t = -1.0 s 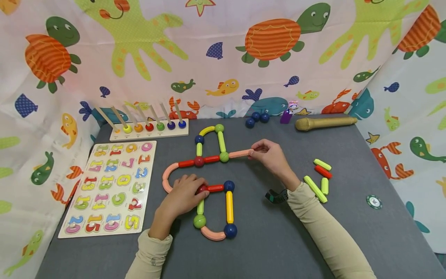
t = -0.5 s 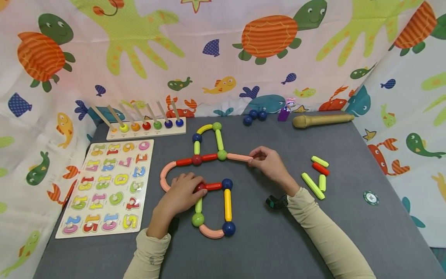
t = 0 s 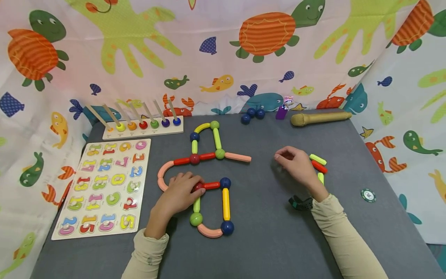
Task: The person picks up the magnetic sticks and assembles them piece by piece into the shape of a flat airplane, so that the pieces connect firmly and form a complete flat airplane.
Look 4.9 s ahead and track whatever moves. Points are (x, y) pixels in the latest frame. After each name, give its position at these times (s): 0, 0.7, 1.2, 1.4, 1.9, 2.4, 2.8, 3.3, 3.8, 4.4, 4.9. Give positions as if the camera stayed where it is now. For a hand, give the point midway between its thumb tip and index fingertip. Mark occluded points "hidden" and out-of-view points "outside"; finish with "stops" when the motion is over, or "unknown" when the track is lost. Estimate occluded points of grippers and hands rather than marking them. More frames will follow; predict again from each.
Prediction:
long lime green magnetic stick: (307, 184) (300, 183) (253, 173) (246, 172) (239, 173) stops
dark blue magnetic ball: (245, 119) (245, 119) (245, 119) (245, 119) (245, 119) (245, 119) (245, 119) (244, 120) (249, 128) (257, 160) (256, 162)
left hand: (207, 187) (207, 187) (207, 188) (207, 187) (207, 187) (206, 187) (206, 187) (206, 187) (207, 186) (233, 167) (242, 171)
right hand: (276, 156) (292, 171) (263, 165) (257, 165) (251, 165) (252, 163) (257, 155) (246, 120) (248, 129) (258, 159) (256, 161)

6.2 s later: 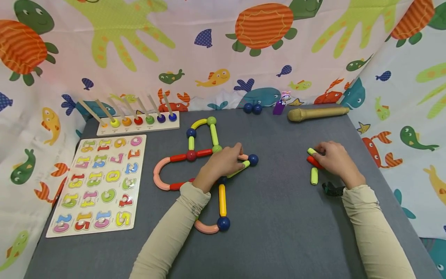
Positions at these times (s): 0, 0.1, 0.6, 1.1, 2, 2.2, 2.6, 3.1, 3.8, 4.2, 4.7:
short lime green magnetic stick: (314, 153) (314, 152) (307, 153) (281, 146) (261, 149) (261, 149) (261, 149) (261, 149) (261, 149) (257, 148) (256, 149)
short lime green magnetic stick: (314, 176) (314, 176) (314, 176) (314, 176) (314, 176) (314, 176) (311, 180) (273, 162) (267, 161) stops
right hand: (314, 153) (314, 153) (303, 151) (285, 141) (283, 146) (304, 159) (308, 170) (279, 159) (271, 148) (259, 144) (261, 147)

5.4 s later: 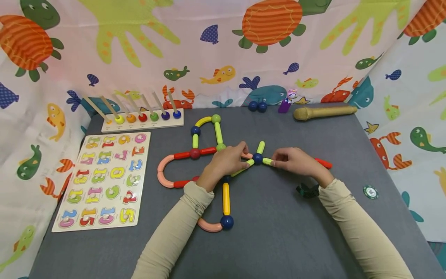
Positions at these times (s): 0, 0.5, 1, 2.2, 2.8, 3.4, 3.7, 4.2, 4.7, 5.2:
dark blue magnetic ball: (253, 106) (253, 106) (250, 108) (268, 137) stops
dark blue magnetic ball: (262, 107) (262, 107) (262, 107) (262, 107) (262, 107) (262, 110) (267, 113) (285, 131) (284, 158) (284, 162)
left hand: (250, 160) (250, 161) (248, 161) (261, 150) (261, 150) (269, 160) stops
right hand: (273, 164) (267, 132) (249, 110) (266, 134) (266, 132) (260, 111) (266, 116) (283, 131) (284, 156) (302, 155)

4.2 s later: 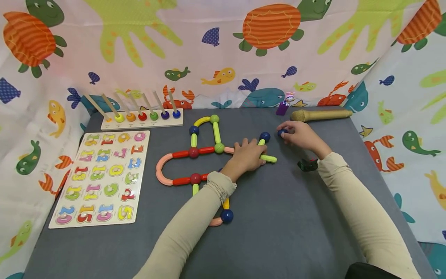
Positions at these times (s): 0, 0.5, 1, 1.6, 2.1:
dark blue magnetic ball: (282, 133) (281, 158) (281, 162) stops
short red magnetic stick: hidden hidden hidden (291, 148) (277, 152)
right hand: (280, 132) (281, 157) (298, 156) (291, 148) (277, 151)

